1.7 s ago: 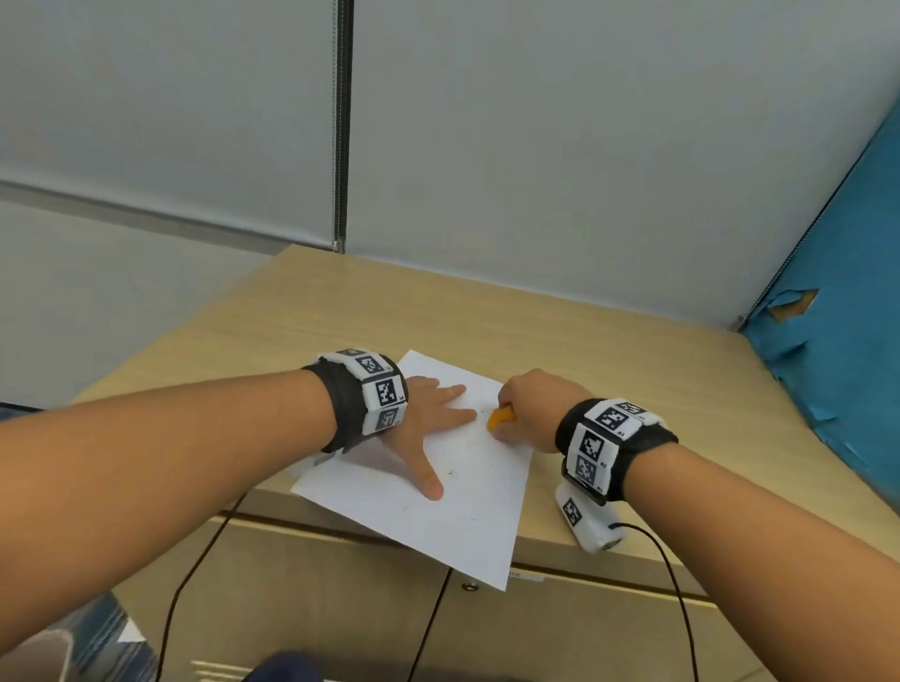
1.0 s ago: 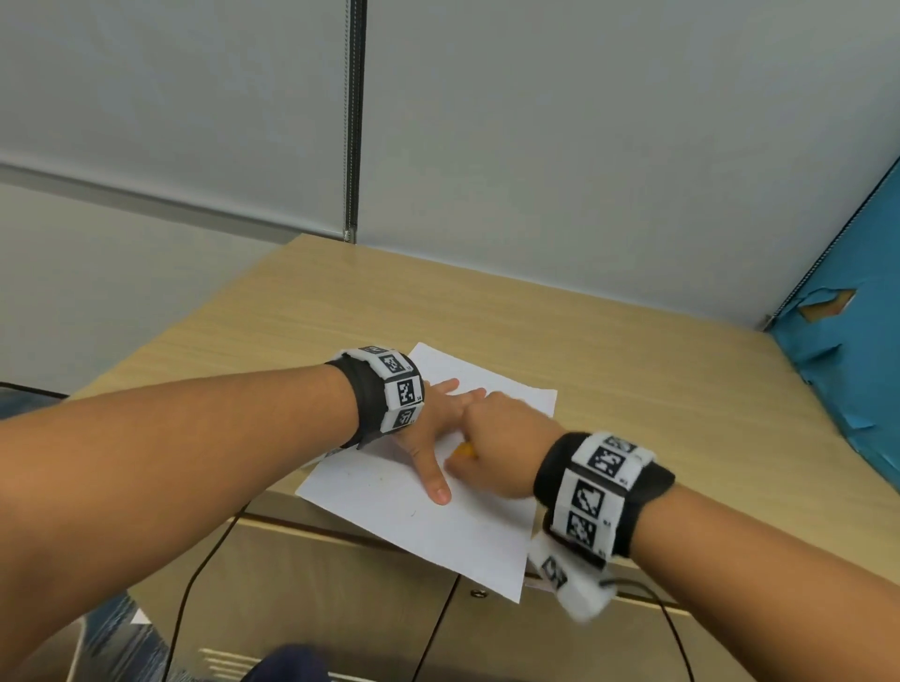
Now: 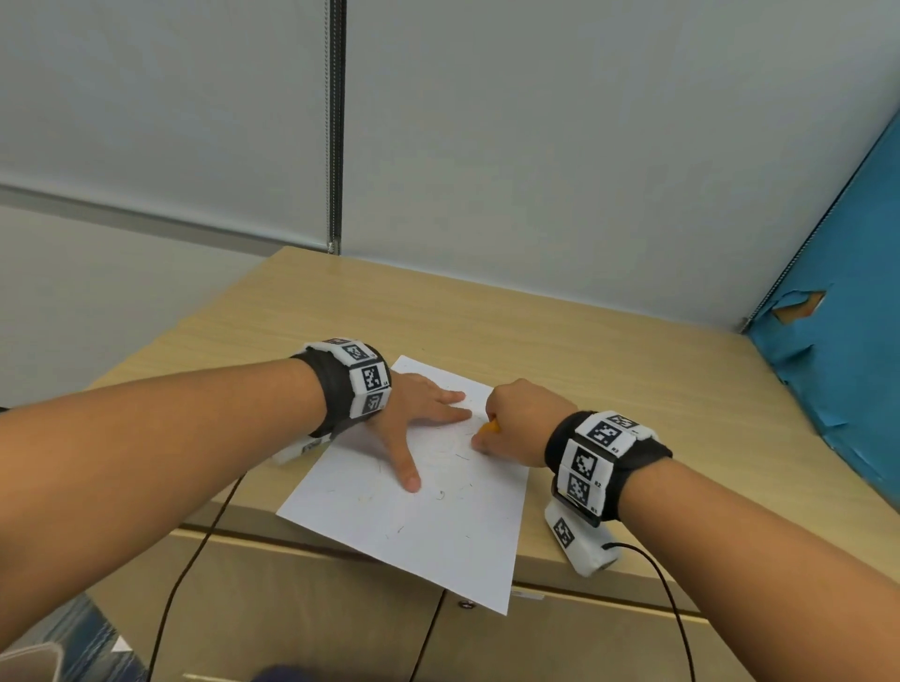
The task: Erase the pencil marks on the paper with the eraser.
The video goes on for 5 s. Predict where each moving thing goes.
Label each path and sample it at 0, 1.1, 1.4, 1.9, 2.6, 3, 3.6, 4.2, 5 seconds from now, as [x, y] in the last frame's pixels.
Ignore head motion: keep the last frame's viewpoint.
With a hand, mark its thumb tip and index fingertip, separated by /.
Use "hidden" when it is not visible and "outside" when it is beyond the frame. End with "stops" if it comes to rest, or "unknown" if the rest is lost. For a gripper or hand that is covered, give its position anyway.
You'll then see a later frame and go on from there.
orange eraser: [492, 425] [442, 457] [451, 459] [460, 431] [441, 449] [462, 413] [475, 409] [464, 418] [466, 410]
right hand: [477, 433]/[506, 434] [430, 466]/[452, 464] [439, 469]/[469, 462] [451, 437]/[470, 436] [428, 463]/[447, 453] [448, 423]/[467, 425] [460, 416]/[479, 423] [446, 432]/[466, 434] [460, 419]/[483, 422]

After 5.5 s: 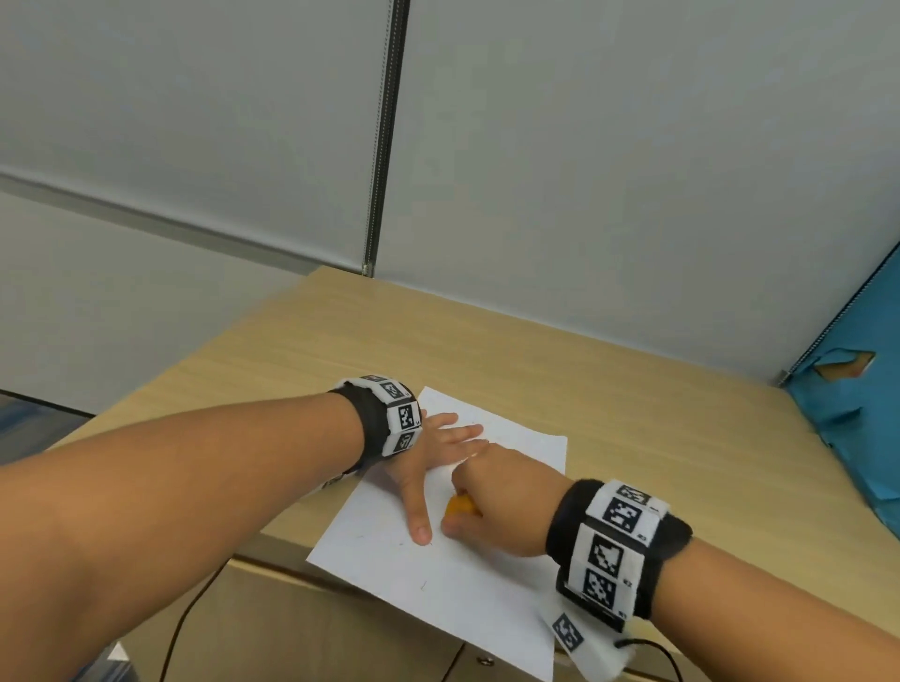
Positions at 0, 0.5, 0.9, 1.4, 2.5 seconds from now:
orange eraser: [460, 505] [485, 463] [480, 445] [455, 493] [450, 467]
left hand: [415, 537]/[485, 440] [420, 538]/[488, 440] [423, 528]/[487, 438] [426, 553]/[485, 433] unknown
right hand: [449, 518]/[483, 514] [470, 475]/[497, 478] [467, 455]/[492, 459] [437, 513]/[454, 502] [434, 477]/[448, 469]

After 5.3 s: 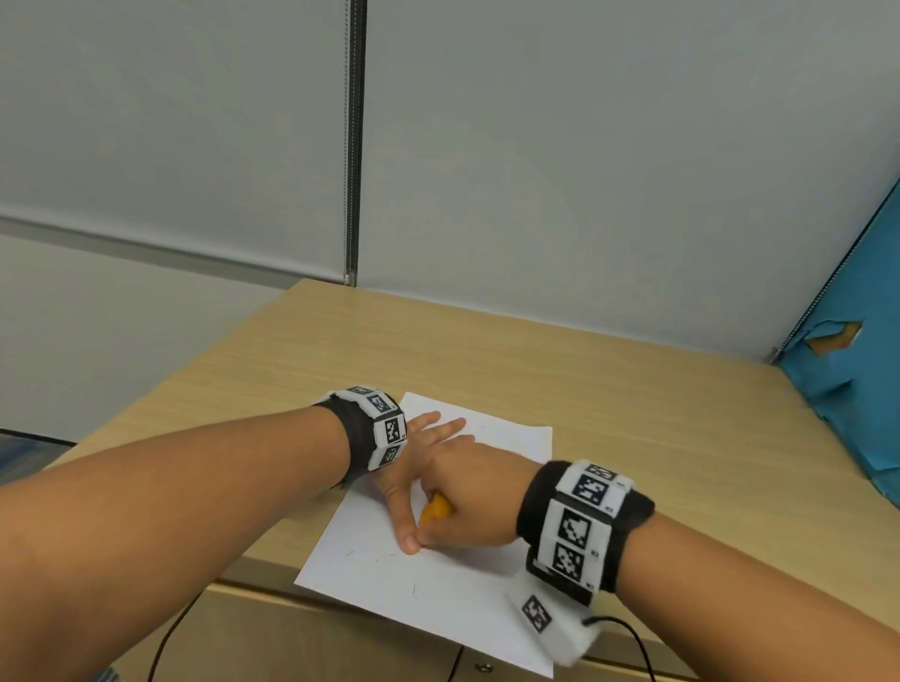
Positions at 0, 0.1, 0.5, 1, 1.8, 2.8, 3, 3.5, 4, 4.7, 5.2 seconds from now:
orange eraser: [436, 509] [459, 493] [465, 509] [494, 460] hidden [493, 461] [490, 461] [489, 461] [488, 461] [496, 468] [510, 474]
right hand: [418, 524]/[433, 504] [442, 516]/[473, 504] [446, 534]/[476, 521] [477, 483]/[508, 480] [478, 484]/[508, 471] [474, 486]/[503, 475] [473, 483]/[504, 470] [474, 482]/[505, 468] [472, 483]/[503, 466] [478, 488]/[510, 483] [492, 487]/[517, 486]

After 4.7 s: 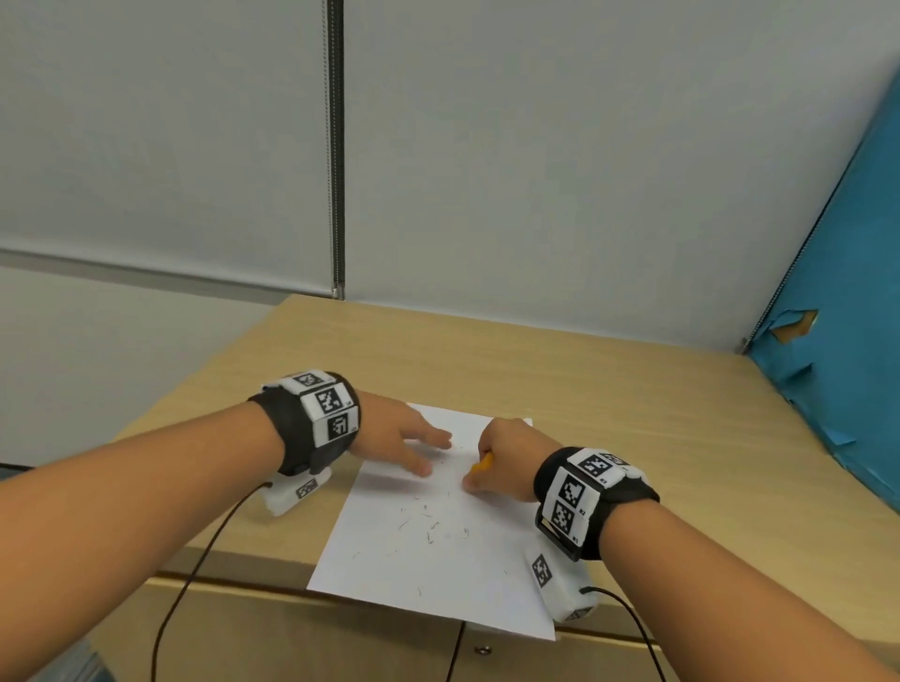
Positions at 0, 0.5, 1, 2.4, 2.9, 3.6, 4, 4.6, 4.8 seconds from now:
white sheet of paper: [449, 506] [442, 501] [438, 492] [431, 485] [436, 492] stops
orange eraser: [484, 461] [498, 468] [537, 476] [471, 433] [506, 462] [511, 483] [509, 483] [620, 502] [620, 505]
left hand: [435, 468]/[452, 436] [414, 504]/[432, 445] [389, 499]/[428, 446] [386, 538]/[366, 460] [360, 510]/[353, 438] [418, 501]/[380, 432] [406, 527]/[397, 446] [362, 513]/[365, 440] [361, 574]/[370, 493]
right hand: [468, 481]/[498, 474] [481, 479]/[505, 478] [527, 473]/[542, 474] [468, 441]/[467, 443] [502, 466]/[490, 435] [515, 496]/[525, 505] [514, 497]/[526, 504] [608, 480]/[621, 462] [583, 478]/[601, 477]

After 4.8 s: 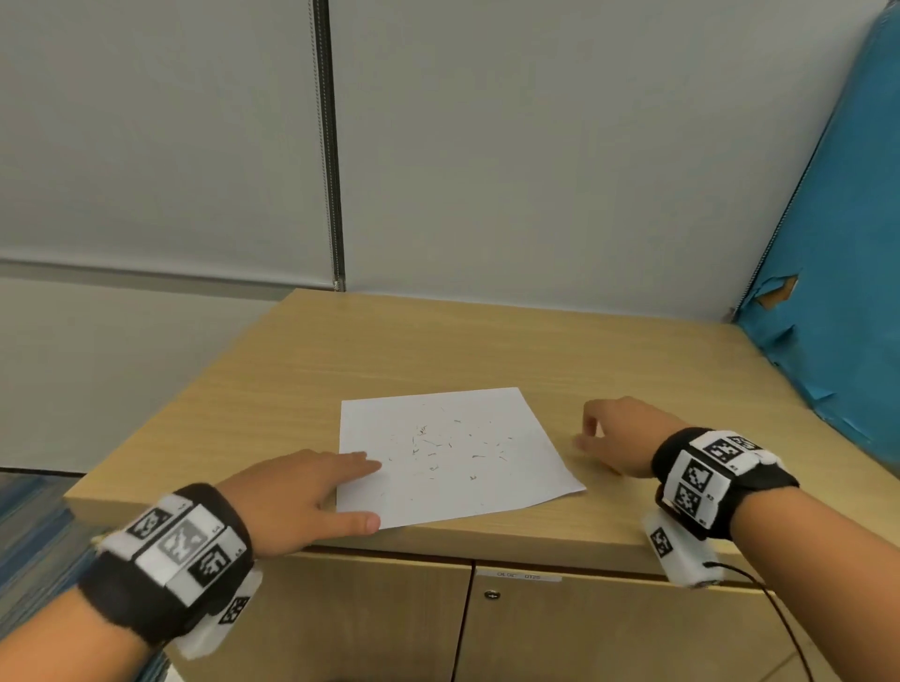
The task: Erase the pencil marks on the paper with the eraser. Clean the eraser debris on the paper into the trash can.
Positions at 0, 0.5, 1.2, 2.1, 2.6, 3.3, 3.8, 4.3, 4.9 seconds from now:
white sheet of paper: [447, 451] [425, 460] [323, 551] outside outside outside outside outside outside
left hand: [380, 519]/[383, 456] [302, 516]/[300, 475] [214, 591]/[219, 524] outside outside outside outside outside outside
right hand: [576, 435]/[593, 435] [542, 497]/[545, 480] [485, 544]/[496, 523] outside outside outside outside outside outside

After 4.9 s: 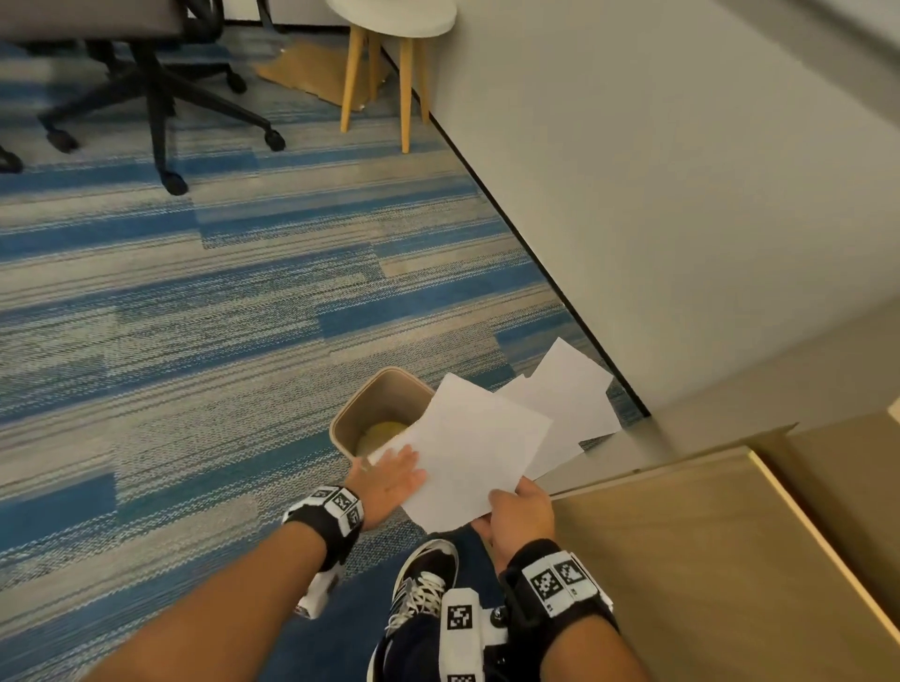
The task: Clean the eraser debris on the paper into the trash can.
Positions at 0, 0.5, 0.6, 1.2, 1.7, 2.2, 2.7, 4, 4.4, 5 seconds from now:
white sheet of paper: [464, 450] [468, 467] [469, 475] [728, 655] hidden outside [485, 528] outside hidden outside
left hand: [426, 467]/[415, 448] [380, 456]/[375, 455] [384, 457]/[371, 447] [478, 473]/[445, 485] outside unknown
right hand: [492, 506]/[480, 480] [507, 511]/[487, 485] [520, 513]/[497, 489] outside unknown

